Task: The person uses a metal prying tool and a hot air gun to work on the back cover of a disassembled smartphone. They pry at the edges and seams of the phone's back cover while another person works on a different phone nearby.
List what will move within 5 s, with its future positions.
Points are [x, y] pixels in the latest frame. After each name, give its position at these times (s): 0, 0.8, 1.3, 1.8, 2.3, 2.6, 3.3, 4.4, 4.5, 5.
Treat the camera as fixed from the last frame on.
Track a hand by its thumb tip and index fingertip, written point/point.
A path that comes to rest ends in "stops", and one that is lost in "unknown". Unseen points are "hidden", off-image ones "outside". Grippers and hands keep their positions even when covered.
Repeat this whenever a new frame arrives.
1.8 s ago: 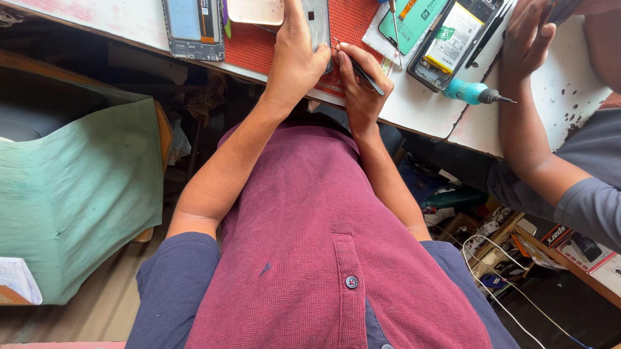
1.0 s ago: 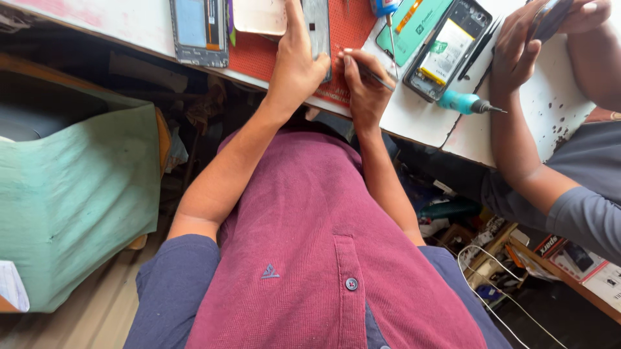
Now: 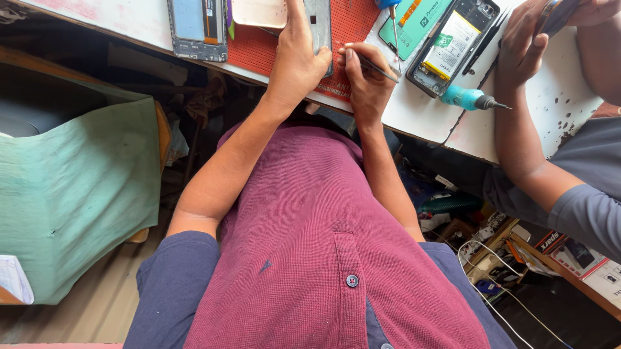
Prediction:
grey phone frame: [317, 19] [317, 21] [317, 21] [317, 22] [317, 22] [317, 23] [316, 21] [316, 22] [316, 21] [319, 32]
metal prying tool: [371, 63] [370, 63] [369, 62] [370, 65] [370, 65] [369, 65] [370, 63] [372, 67] [371, 67] [381, 78]
right hand: [349, 53]/[348, 46] [350, 52]/[348, 45] [349, 51]/[348, 44] [348, 53]/[348, 45] [349, 54]/[348, 47] [350, 53]/[348, 45] [349, 55]/[347, 47] [351, 56]/[348, 51] [351, 58]/[348, 53] [359, 69]/[356, 68]

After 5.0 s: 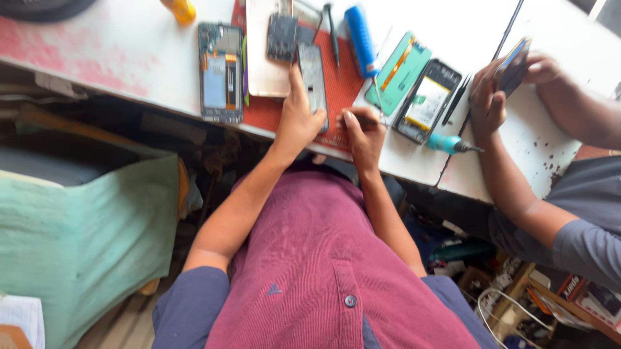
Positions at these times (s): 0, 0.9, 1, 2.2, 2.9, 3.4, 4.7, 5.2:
grey phone frame: [312, 85] [317, 91] [319, 80] [320, 68] stops
metal prying tool: [367, 119] [431, 142] [383, 123] [354, 118] [354, 119] [352, 120] stops
left hand: [320, 104]/[296, 57] [323, 110]/[302, 63] [325, 101]/[303, 51] [326, 90]/[305, 42] stops
right hand: [347, 113]/[345, 112] [410, 127]/[411, 119] [366, 116]/[368, 103] [343, 110]/[344, 101] [341, 110]/[342, 102] [341, 110]/[342, 102] [340, 108]/[341, 100] [338, 108]/[338, 98]

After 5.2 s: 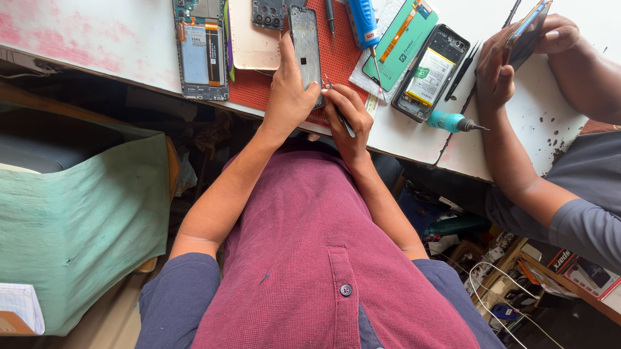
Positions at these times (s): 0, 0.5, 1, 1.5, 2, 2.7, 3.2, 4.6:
metal prying tool: [340, 110] [342, 109] [341, 109] [338, 107] [342, 107] [341, 107] [339, 104] [334, 89]
right hand: [327, 100]/[326, 90] [329, 100]/[329, 91] [328, 99]/[328, 91] [327, 98]/[326, 87] [329, 96]/[329, 88] [328, 97]/[328, 87] [327, 94]/[326, 84] [323, 79]/[323, 68]

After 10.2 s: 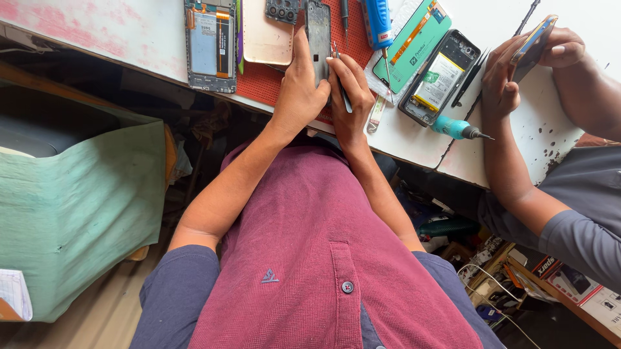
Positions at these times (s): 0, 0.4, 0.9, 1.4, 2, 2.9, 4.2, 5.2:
metal prying tool: [342, 82] [342, 76] [341, 63] [341, 49] [348, 51] [360, 35] [360, 108] [353, 127]
right hand: [331, 75]/[333, 59] [332, 69]/[333, 53] [331, 55]/[332, 40] [331, 41]/[332, 25] [335, 39]/[336, 29] [342, 20]/[348, 17] [346, 95]/[348, 87] [341, 116]/[342, 110]

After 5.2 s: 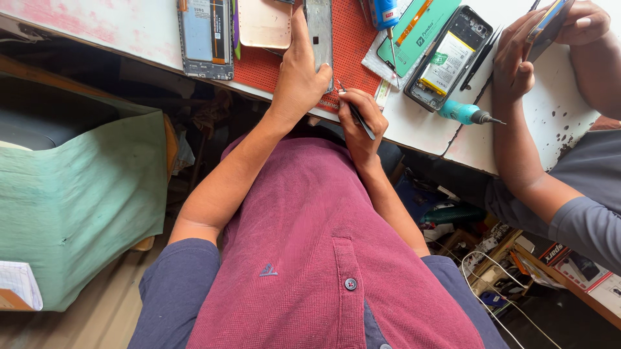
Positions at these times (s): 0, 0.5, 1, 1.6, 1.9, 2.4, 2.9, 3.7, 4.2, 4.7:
metal prying tool: [356, 113] [357, 115] [352, 111] [348, 88] [349, 73] [348, 36] [360, 36] [359, 112] stops
right hand: [343, 102]/[344, 95] [343, 102]/[345, 96] [340, 99]/[341, 91] [336, 76]/[340, 66] [335, 60]/[338, 49] [334, 23]/[337, 10] [345, 21]/[346, 7] [346, 100]/[347, 93] stops

